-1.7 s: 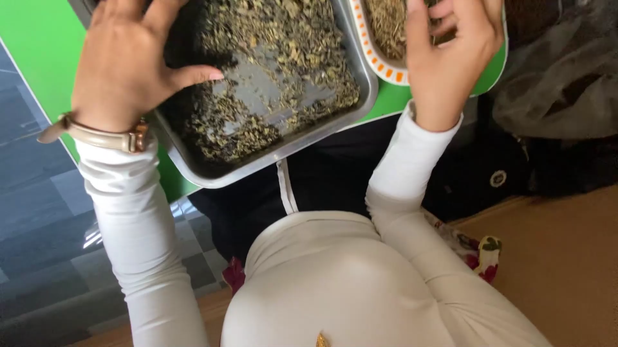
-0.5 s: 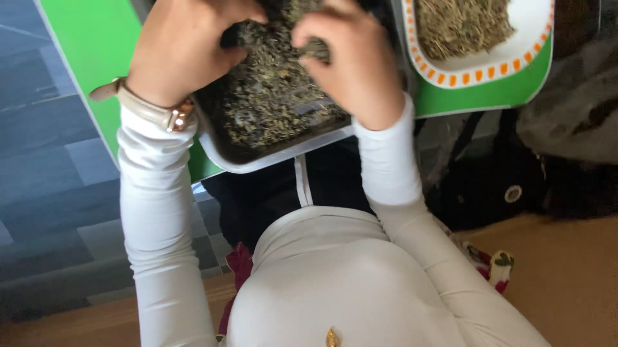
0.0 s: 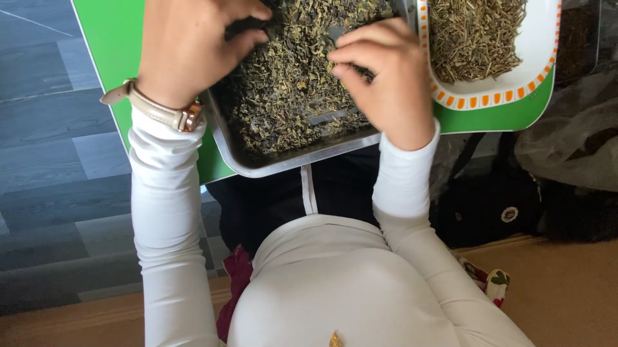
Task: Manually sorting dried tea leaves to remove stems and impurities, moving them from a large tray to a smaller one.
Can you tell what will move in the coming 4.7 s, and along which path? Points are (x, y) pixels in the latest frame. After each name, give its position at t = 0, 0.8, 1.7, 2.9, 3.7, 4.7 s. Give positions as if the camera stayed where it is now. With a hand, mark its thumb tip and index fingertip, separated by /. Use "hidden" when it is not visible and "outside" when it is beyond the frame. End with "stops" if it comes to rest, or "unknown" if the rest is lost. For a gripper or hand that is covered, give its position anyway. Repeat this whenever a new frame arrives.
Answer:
dried green tea leaves: (295, 77) (295, 77) (299, 53) (311, 68) (305, 63) (303, 65)
left hand: (271, 37)/(269, 18) (259, 20)/(275, 33) (268, 34)/(279, 23) (244, 107)/(264, 16) (262, 52)/(293, 41) (282, 45)/(290, 44)
right hand: (329, 65)/(329, 56) (351, 48)/(349, 49) (314, 98)/(315, 76) (318, 76)/(316, 54) (325, 83)/(329, 47) (320, 97)/(328, 103)

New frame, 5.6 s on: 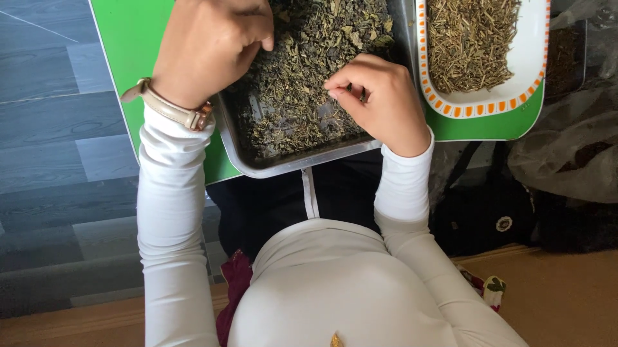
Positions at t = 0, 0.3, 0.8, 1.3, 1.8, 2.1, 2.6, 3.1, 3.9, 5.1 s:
dried green tea leaves: (309, 72) (309, 72) (309, 72) (309, 72) (309, 72) (309, 72) (309, 72) (309, 72) (315, 56) (317, 38)
left hand: (250, 26)/(263, 46) (245, 54)/(260, 55) (250, 65)/(253, 64) (265, 56)/(267, 60) (321, 83)/(298, 70) (290, 107)/(284, 95) (281, 134)/(283, 131) (293, 70)/(289, 4) (296, 59)/(312, 53) (323, 88)/(317, 80)
right hand: (334, 88)/(332, 92) (337, 90)/(339, 90) (371, 63)/(374, 65) (448, 29)/(460, 8) (314, 81)/(318, 84) (399, 40)/(397, 46) (455, 40)/(465, 23) (347, 84)/(370, 30) (352, 67)/(349, 52) (343, 75)/(341, 55)

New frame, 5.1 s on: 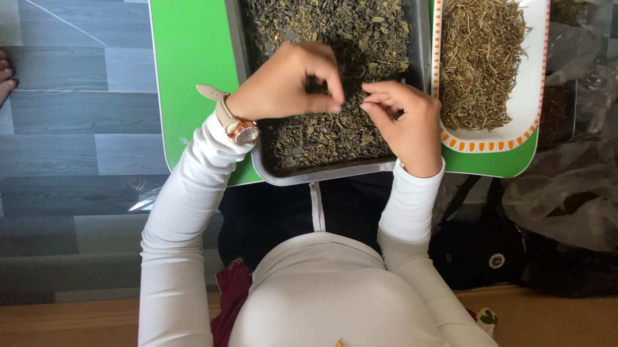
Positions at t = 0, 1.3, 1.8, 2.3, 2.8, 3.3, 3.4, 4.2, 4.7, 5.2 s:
dried green tea leaves: (343, 72) (343, 72) (343, 72) (343, 72) (343, 72) (343, 72) (343, 72) (343, 72) (343, 72) (341, 117)
left hand: (345, 114)/(341, 107) (335, 114)/(338, 113) (334, 113)/(340, 115) (334, 114)/(340, 117) (334, 115)/(341, 117) (336, 114)/(343, 117) (336, 115)/(343, 117) (336, 116)/(343, 119) (333, 119)/(342, 119) (318, 139)/(340, 110)
right hand: (362, 105)/(363, 88) (367, 116)/(365, 117) (377, 114)/(381, 126) (372, 110)/(392, 131) (366, 110)/(381, 128) (359, 122)/(370, 122) (358, 124)/(373, 127) (364, 115)/(376, 118) (384, 100)/(373, 91) (347, 141)/(355, 97)

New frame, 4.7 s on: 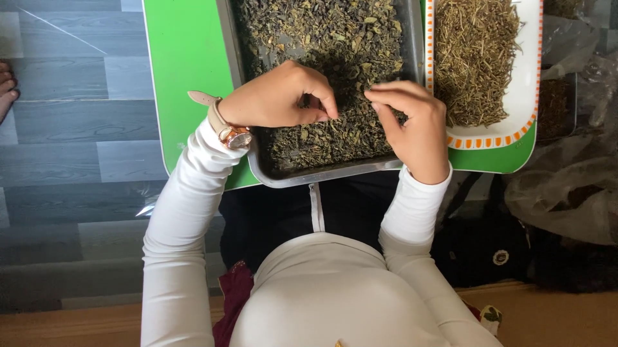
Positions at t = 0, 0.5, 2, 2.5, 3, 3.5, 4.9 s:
dried green tea leaves: (338, 72) (336, 118) (340, 110) (340, 110) (340, 110) (340, 110) (353, 92)
left hand: (328, 120)/(337, 120) (314, 141)/(335, 111) (347, 112)/(344, 98) (343, 109)/(337, 101) (316, 119)/(320, 100) (303, 85)/(310, 86) (323, 89)/(324, 61)
right hand: (378, 100)/(366, 91) (343, 141)/(350, 98) (349, 102)/(349, 105) (342, 104)/(346, 110) (371, 94)/(371, 100) (486, 80)/(489, 70) (370, 98)/(367, 87)

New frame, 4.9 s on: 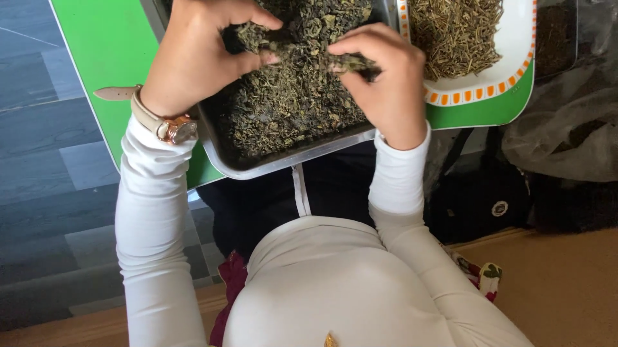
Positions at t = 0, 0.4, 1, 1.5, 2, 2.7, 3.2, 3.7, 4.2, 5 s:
left hand: (281, 58)/(276, 23) (265, 43)/(266, 34) (270, 78)/(278, 76) (270, 64)/(272, 64) (266, 60)/(265, 74) (256, 114)/(261, 88) (251, 58)/(257, 52) (279, 125)/(276, 115) (284, 123)/(278, 119) (300, 75)/(286, 64)
right hand: (338, 61)/(330, 49) (345, 56)/(340, 52) (282, 103)/(286, 104) (342, 53)/(346, 56) (343, 55)/(343, 54) (302, 126)/(299, 103) (287, 133)/(293, 132) (307, 92)/(318, 98) (318, 91)/(327, 95) (310, 83)/(318, 87)

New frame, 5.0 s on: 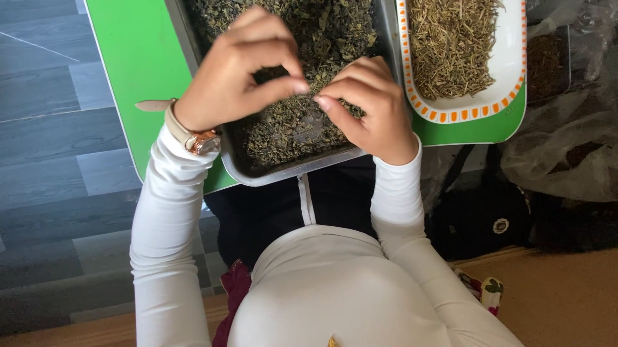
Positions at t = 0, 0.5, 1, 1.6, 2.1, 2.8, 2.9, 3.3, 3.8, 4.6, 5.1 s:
dried green tea leaves: (304, 72) (304, 72) (304, 72) (301, 88) (302, 75) stops
left hand: (310, 89)/(297, 80) (271, 63)/(249, 39) (254, 125)/(265, 19) (274, 103)/(294, 67) (279, 74)/(285, 61) (289, 89)/(294, 84) (285, 74)/(286, 77) (281, 73)/(282, 64) (287, 64)/(286, 56) (296, 75)/(251, 81) (291, 89)/(267, 71)
right hand: (319, 97)/(325, 102) (465, 49)/(450, 65) (347, 80)/(374, 37) (298, 113)/(304, 75) (341, 85)/(334, 69) (308, 124)/(315, 124) (313, 114)/(318, 114) (332, 91)/(330, 84) (334, 80)/(326, 74) (333, 81)/(336, 87) (443, 33)/(440, 50)

